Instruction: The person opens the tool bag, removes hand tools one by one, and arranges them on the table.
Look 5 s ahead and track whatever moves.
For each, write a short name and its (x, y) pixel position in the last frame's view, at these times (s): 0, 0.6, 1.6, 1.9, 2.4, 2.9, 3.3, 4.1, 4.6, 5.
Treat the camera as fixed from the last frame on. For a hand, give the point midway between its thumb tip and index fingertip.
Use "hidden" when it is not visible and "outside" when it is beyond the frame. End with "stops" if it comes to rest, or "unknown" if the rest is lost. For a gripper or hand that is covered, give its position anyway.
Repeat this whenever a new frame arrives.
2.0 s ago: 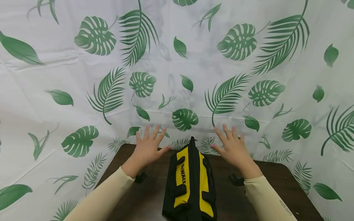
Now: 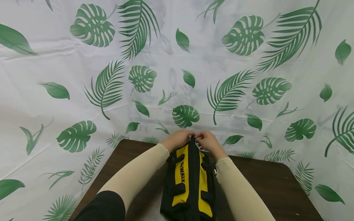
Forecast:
left hand: (195, 138) (193, 137) (192, 136) (192, 136) (193, 136) (196, 153) (186, 161) (170, 157) (163, 155) (167, 154)
right hand: (197, 139) (197, 148) (197, 178) (196, 198) outside (196, 182) (206, 174) (221, 169) (228, 168) (224, 166)

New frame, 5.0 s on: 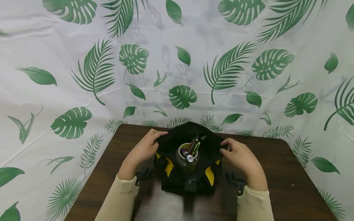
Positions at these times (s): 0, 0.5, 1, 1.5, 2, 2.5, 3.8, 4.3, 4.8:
blue and white glue stick: (189, 157) (189, 157) (189, 157) (185, 154) (188, 148) (197, 136) (249, 154) (250, 152) (246, 153)
left hand: (164, 138) (173, 138) (175, 141) stops
right hand: (221, 147) (200, 143) (188, 143) (186, 153) (191, 146) (201, 130) (259, 152) (256, 152) (249, 158)

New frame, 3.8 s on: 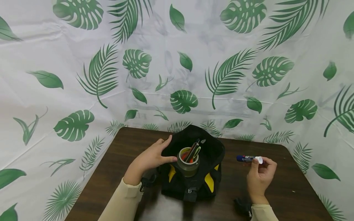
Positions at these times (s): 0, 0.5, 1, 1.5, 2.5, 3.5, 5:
blue and white glue stick: (249, 159) (250, 157) (246, 158) (243, 158) (242, 158) stops
right hand: (259, 157) (257, 157) (250, 163) (246, 163) (245, 162) (250, 155) (198, 139)

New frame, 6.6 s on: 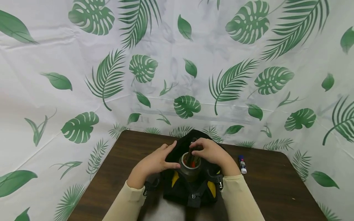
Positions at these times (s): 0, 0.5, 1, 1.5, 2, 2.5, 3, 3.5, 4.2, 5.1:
black and silver utility knife: (191, 152) (217, 135) (246, 134) (262, 153) (260, 164) (259, 168) (259, 165) stops
right hand: (193, 149) (220, 127) (249, 132) (261, 154) (261, 169) (263, 173) (261, 173) (261, 172) (266, 168) (259, 152)

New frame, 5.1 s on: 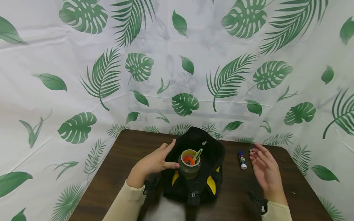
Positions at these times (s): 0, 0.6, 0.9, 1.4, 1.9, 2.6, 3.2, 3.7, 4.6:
light green scissors: (197, 155) (197, 155) (197, 155) (197, 155) (196, 158) (195, 150) (215, 141) (255, 147) (287, 163)
right hand: (258, 148) (217, 139) (202, 140) (197, 145) (200, 157) (198, 143) (222, 130) (257, 128) (285, 160)

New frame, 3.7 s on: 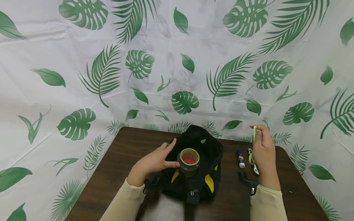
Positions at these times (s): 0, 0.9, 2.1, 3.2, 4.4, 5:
light green scissors: (253, 146) (285, 163) (266, 165) stops
right hand: (256, 128) (282, 159) (272, 165) (273, 163) (234, 140) (193, 142)

